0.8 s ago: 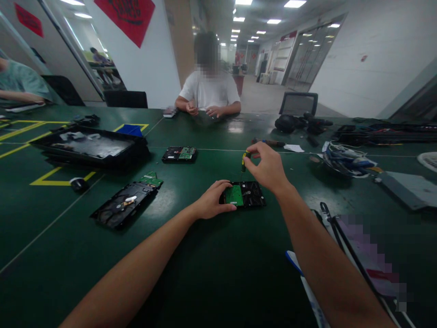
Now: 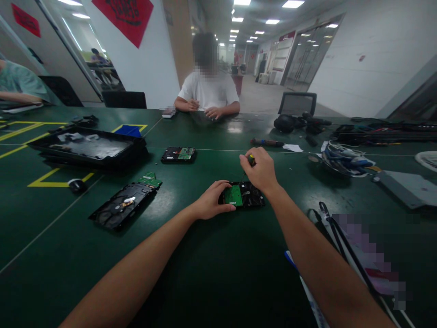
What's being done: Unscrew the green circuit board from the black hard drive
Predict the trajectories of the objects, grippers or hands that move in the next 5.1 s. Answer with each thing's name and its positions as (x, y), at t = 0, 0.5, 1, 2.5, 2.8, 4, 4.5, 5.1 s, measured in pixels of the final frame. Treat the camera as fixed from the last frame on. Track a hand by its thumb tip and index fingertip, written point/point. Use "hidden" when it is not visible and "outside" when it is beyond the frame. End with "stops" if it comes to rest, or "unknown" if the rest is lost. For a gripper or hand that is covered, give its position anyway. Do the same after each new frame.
yellow and black screwdriver: (251, 164) (248, 168) (250, 171) (248, 170) (245, 171) stops
right hand: (242, 156)/(245, 159) (250, 148)/(239, 155) (249, 150)/(249, 164) (248, 149)/(245, 166) (243, 153)/(241, 162) (246, 148)/(243, 164) stops

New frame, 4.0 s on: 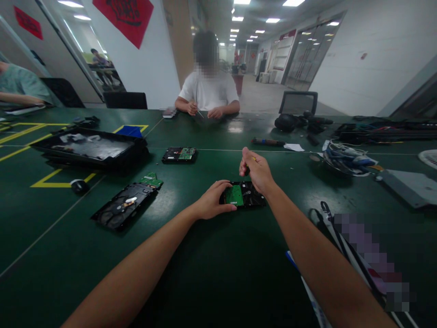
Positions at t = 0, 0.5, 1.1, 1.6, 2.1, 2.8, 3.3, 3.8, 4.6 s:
right hand: (246, 148)/(243, 164) (244, 151)/(242, 160) (245, 150)/(240, 165) (243, 154)/(243, 161) (246, 151)/(240, 162) (241, 154)/(240, 163) (246, 149)/(236, 163) (241, 155)/(237, 164) (246, 150)/(240, 164)

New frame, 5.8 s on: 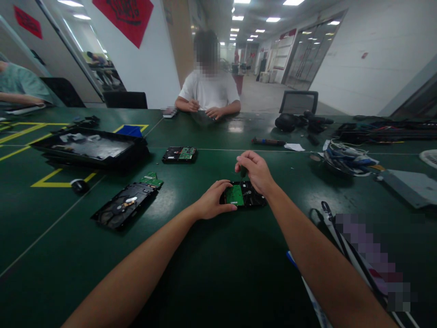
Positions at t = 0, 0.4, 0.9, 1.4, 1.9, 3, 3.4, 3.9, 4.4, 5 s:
right hand: (239, 156)/(240, 162) (241, 154)/(241, 163) (244, 153)/(241, 161) (239, 156)/(242, 163) (248, 148)/(240, 162) (250, 147)/(239, 160) (240, 155)/(242, 160) (242, 152)/(242, 160) (251, 146)/(241, 159) (246, 149)/(241, 161)

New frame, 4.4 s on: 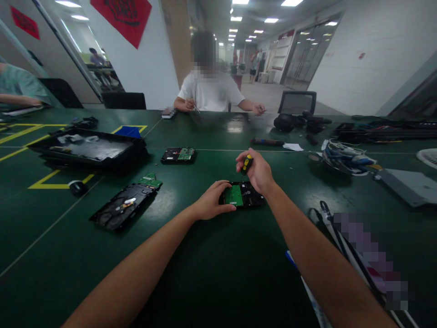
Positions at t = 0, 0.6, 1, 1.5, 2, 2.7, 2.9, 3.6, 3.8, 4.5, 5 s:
right hand: (250, 147)/(240, 159) (244, 150)/(240, 161) (242, 153)/(242, 160) (243, 150)/(239, 161) (243, 152)/(240, 160) (242, 152)/(237, 161) (240, 153)/(238, 161) (241, 153)/(240, 160) (241, 154)/(240, 160) (242, 155)/(243, 160) (244, 150)/(242, 163)

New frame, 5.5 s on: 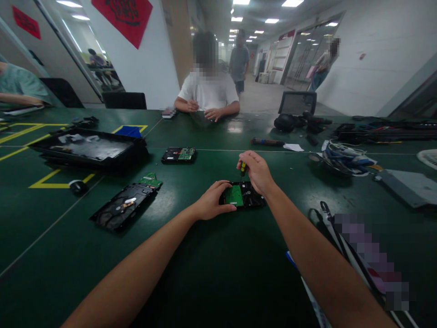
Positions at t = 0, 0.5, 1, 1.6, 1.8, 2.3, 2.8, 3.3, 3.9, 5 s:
right hand: (240, 154)/(242, 160) (241, 153)/(240, 162) (250, 148)/(243, 164) (242, 154)/(240, 164) (244, 151)/(240, 164) (238, 156)/(242, 161) (242, 152)/(239, 160) (246, 150)/(241, 162) (240, 154)/(241, 160) (243, 154)/(241, 160)

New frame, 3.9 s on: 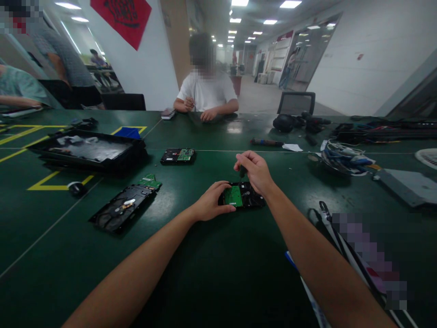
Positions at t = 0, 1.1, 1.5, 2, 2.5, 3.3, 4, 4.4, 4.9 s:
right hand: (239, 155)/(240, 161) (241, 154)/(240, 161) (241, 155)/(241, 163) (245, 150)/(241, 162) (241, 156)/(241, 161) (248, 148)/(239, 159) (244, 150)/(239, 161) (238, 156)/(239, 161) (247, 149)/(235, 160)

